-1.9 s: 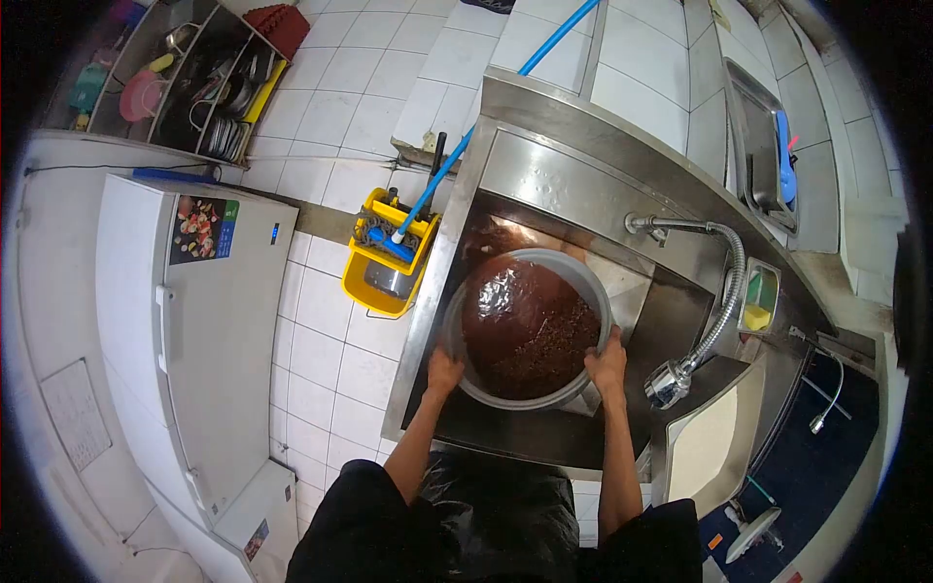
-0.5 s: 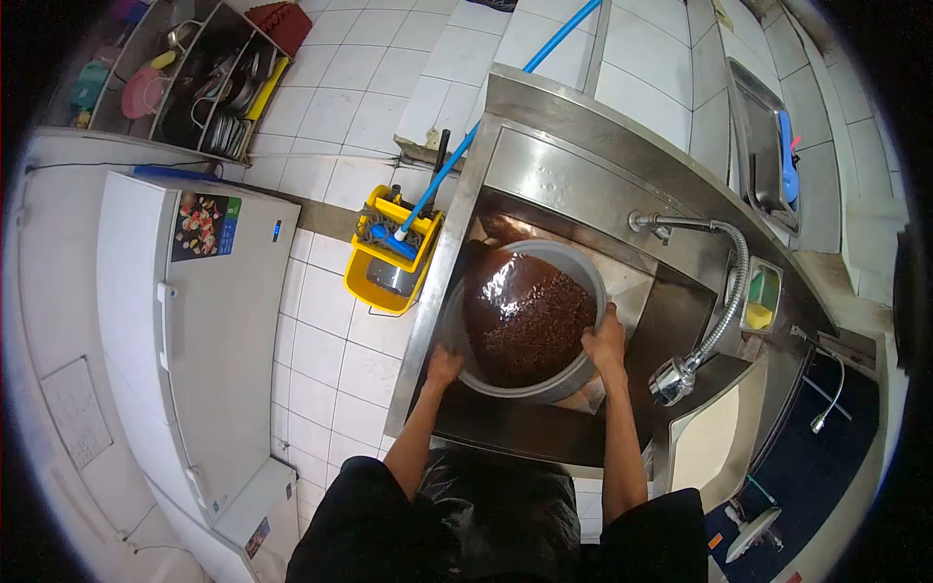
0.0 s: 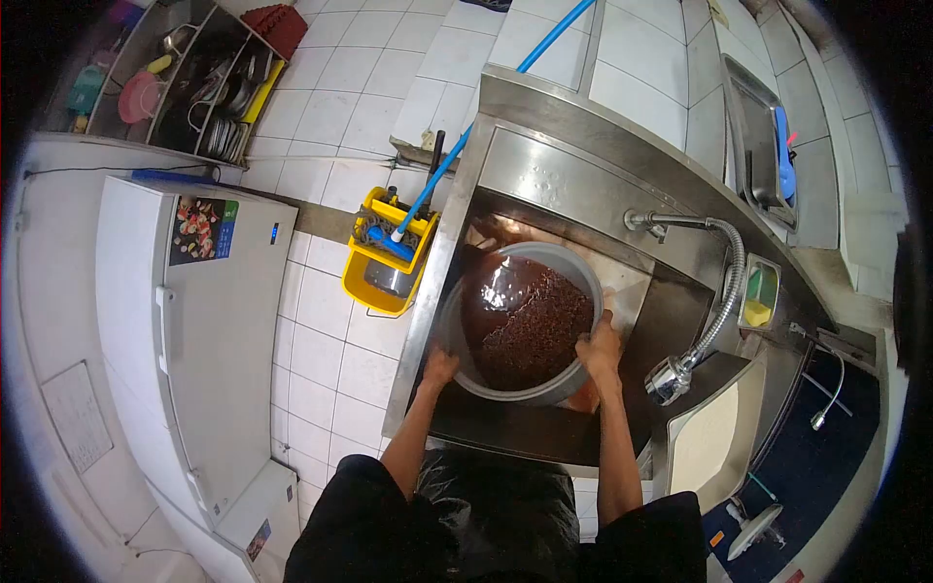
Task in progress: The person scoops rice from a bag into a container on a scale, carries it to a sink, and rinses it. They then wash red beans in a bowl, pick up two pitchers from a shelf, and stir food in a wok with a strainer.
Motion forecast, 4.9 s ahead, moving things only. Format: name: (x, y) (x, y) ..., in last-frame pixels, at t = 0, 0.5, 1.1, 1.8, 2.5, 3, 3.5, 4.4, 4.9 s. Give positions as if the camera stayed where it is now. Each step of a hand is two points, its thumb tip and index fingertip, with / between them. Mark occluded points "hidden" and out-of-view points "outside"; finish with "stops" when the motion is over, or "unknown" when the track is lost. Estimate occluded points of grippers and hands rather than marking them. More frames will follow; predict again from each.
right hand: (586, 332)/(604, 313) (586, 341)/(606, 321) (589, 329)/(611, 310) (586, 321)/(610, 298) (583, 308)/(600, 291) (584, 312)/(600, 294) (584, 308)/(600, 293) (579, 300)/(598, 282) (574, 299)/(595, 282)

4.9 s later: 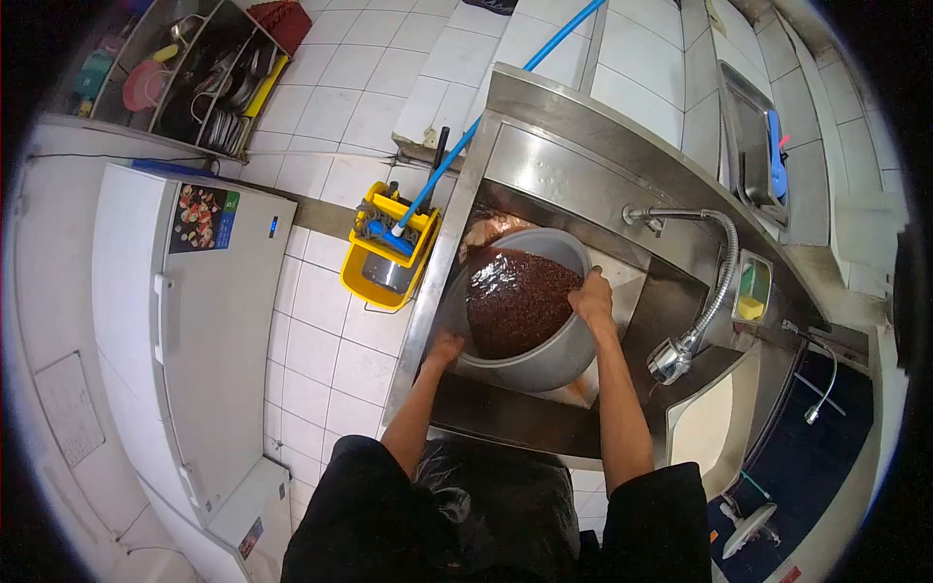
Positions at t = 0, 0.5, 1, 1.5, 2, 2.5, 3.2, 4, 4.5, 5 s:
round grey metal pot of red grains: (522, 306) (520, 306) (521, 313) (561, 377) (533, 442) outside outside outside outside hidden
left hand: (462, 335)/(449, 321) (462, 335)/(449, 331) (461, 339)/(447, 341) (484, 346)/(481, 332) (381, 338)/(377, 319) unknown
right hand: (575, 289)/(595, 273) (572, 286)/(592, 269) (578, 304)/(599, 281) (610, 421)/(623, 408) (591, 530)/(620, 516) unknown

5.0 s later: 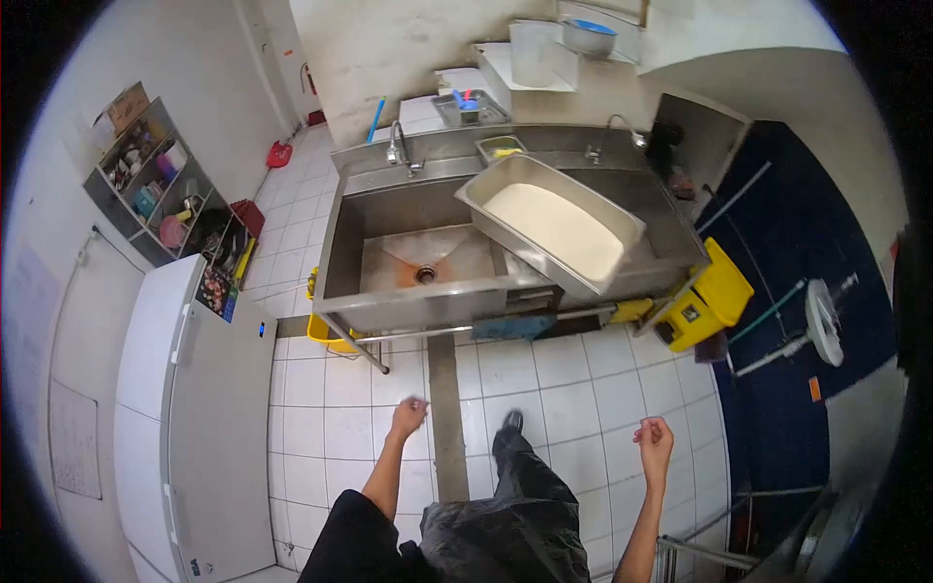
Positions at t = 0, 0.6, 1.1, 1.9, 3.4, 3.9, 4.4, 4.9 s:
rectangular steel pan of white rice: (551, 223) (549, 226) (505, 214) (413, 247) (424, 252) stops
left hand: (424, 398)/(424, 400) (476, 181)/(467, 175) (426, 223)/(419, 230) (354, 254)/(350, 263) (381, 133)/(390, 139) (404, 151)/(402, 148) (401, 158)/(400, 159) (377, 176)/(378, 177)
right hand: (648, 417)/(644, 421) (620, 255)/(621, 260) (558, 176)/(557, 176) (479, 225)/(483, 226) (504, 350)/(503, 355) (504, 427)/(501, 432) (450, 429)/(449, 429) (437, 447)/(435, 447)

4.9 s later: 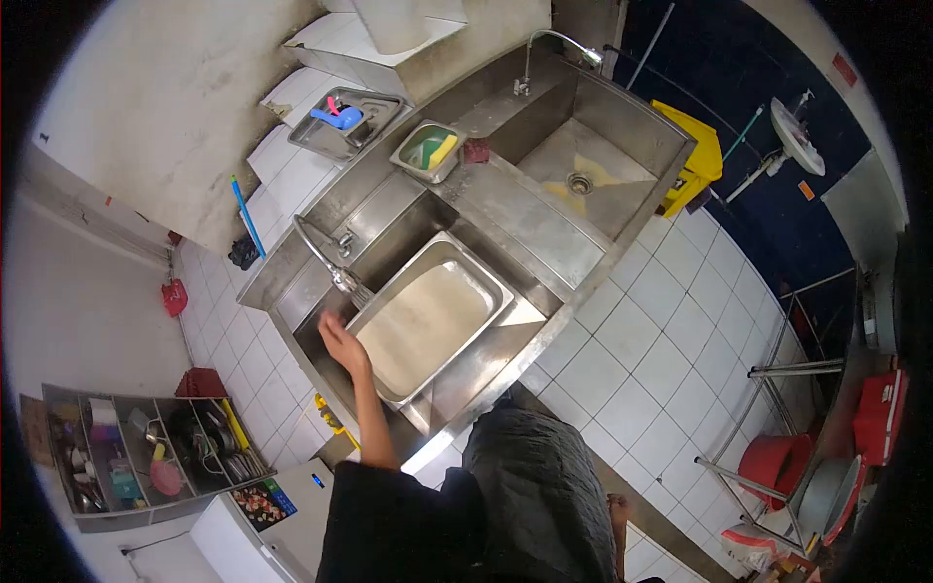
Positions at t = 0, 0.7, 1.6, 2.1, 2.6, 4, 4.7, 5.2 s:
round grey metal pot of red grains: hidden (828, 494) (828, 494) (828, 494) (828, 494) (824, 520) outside hidden
rectangular steel pan of white rice: (427, 318) (427, 318) (460, 338) hidden hidden hidden hidden hidden
left hand: (338, 316)/(336, 312) (439, 365)/(440, 367) (471, 381)/(461, 393) unknown
right hand: (612, 490)/(608, 490) (645, 527)/(643, 529) (628, 491)/(625, 494) unknown

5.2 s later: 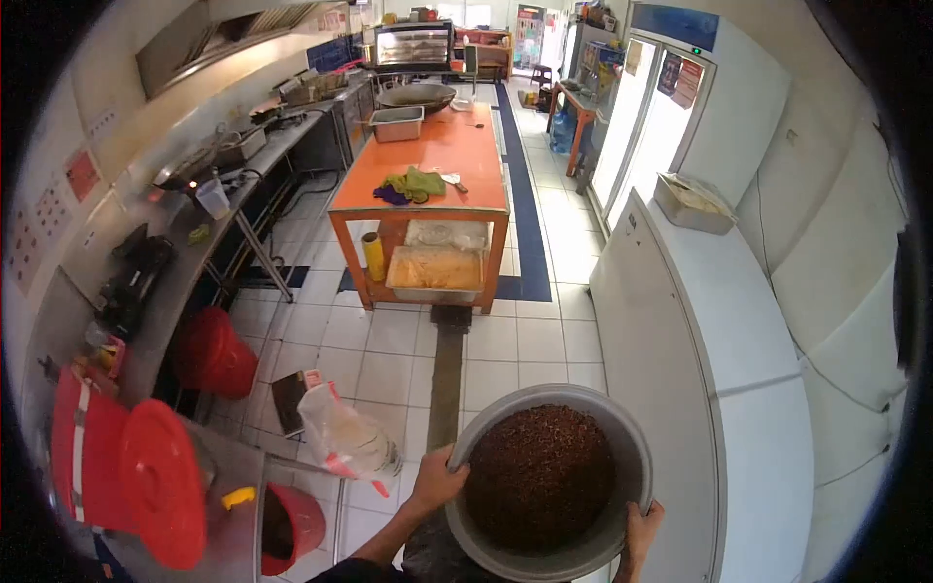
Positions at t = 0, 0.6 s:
round grey metal pot of red grains: (548, 481) (541, 237)
left hand: (465, 460)/(462, 447) (491, 199)/(491, 197)
right hand: (634, 504)/(632, 506) (595, 239)/(597, 243)

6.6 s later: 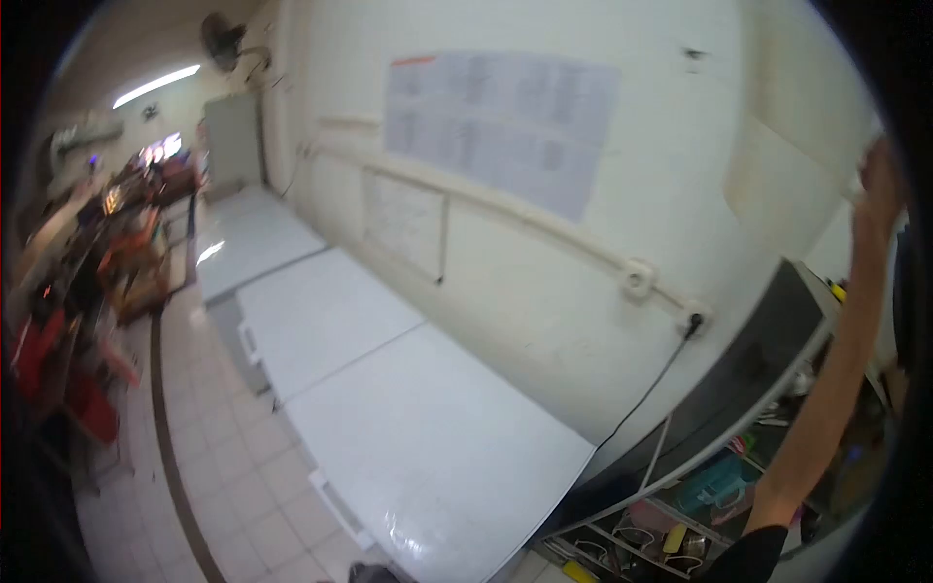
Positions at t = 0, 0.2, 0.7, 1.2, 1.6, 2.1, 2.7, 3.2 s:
translucent plastic pitcher: hidden hidden (267, 375) (192, 345) (149, 315) (142, 268) (143, 237) (138, 219)
translucent plastic pitcher: hidden hidden (271, 331) (184, 329) (137, 317) (128, 256) (112, 247) (118, 230)

